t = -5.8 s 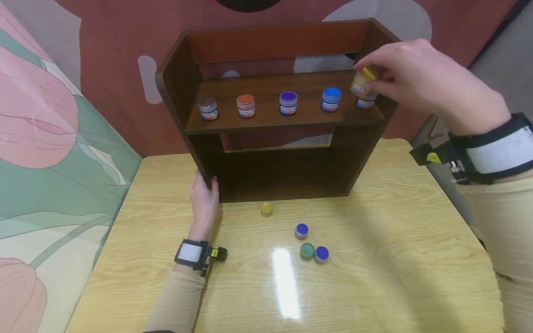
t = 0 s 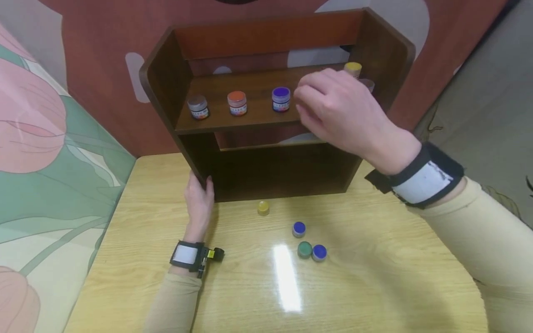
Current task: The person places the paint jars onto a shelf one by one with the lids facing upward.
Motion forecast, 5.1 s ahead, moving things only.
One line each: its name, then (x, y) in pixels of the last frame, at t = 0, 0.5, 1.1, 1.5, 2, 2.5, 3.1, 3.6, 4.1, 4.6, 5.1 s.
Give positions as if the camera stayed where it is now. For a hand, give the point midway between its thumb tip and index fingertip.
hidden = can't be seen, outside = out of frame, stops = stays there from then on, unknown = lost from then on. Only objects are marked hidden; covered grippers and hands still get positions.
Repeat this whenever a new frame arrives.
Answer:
dark blue paint jar: (299, 229) (299, 229) (299, 229) (299, 229) (298, 227) (298, 227) (299, 216) (301, 215) (302, 214) (304, 207) (307, 194)
right hand: (301, 100) (289, 174) (297, 214) (300, 225) (295, 230) (295, 233) (298, 219) (300, 219) (300, 219) (301, 211) (306, 197)

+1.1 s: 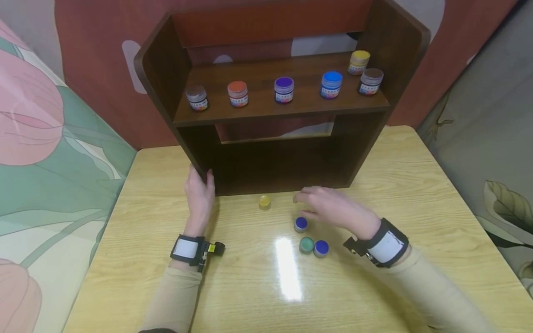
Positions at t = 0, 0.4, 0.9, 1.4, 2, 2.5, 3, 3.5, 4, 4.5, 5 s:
dark blue paint jar: (301, 224) (301, 224) (301, 223) (300, 224) (302, 213) (304, 212) (304, 211) (307, 204) (310, 190) (314, 168) (323, 155)
right hand: (299, 210) (303, 221) (298, 227) (297, 229) (300, 215) (302, 215) (303, 215) (304, 207) (309, 193) (313, 170) (323, 157)

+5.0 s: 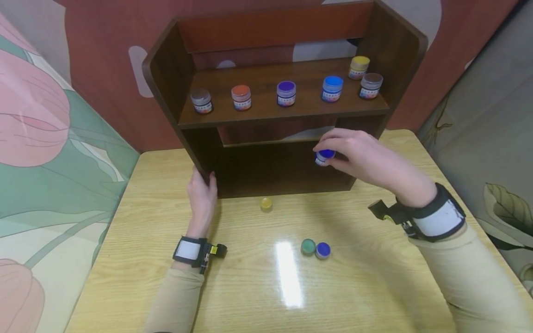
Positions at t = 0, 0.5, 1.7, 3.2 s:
dark blue paint jar: (325, 156) (326, 142) (321, 97) (331, 60)
right hand: (324, 159) (326, 143) (322, 97) (335, 51)

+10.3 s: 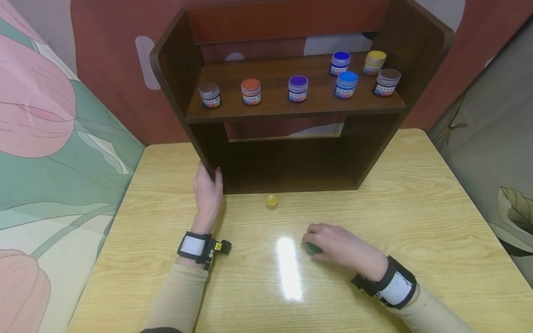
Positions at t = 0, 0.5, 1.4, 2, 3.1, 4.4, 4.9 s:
green paint jar: (312, 247) (310, 242) (316, 215) (316, 217) (319, 212) stops
right hand: (312, 253) (309, 246) (315, 217) (317, 219) (317, 215) stops

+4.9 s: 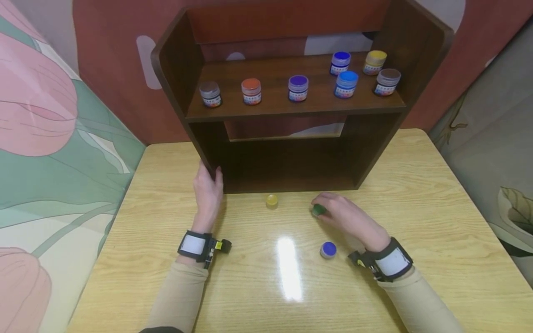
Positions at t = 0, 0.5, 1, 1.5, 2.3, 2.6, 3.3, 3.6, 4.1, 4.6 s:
green paint jar: (318, 210) (324, 203) (324, 190) (325, 177) (334, 156) (332, 148) (329, 119) (326, 107) (323, 86) (319, 71)
right hand: (317, 213) (324, 205) (323, 194) (325, 181) (334, 158) (332, 149) (330, 119) (327, 106) (322, 86) (318, 69)

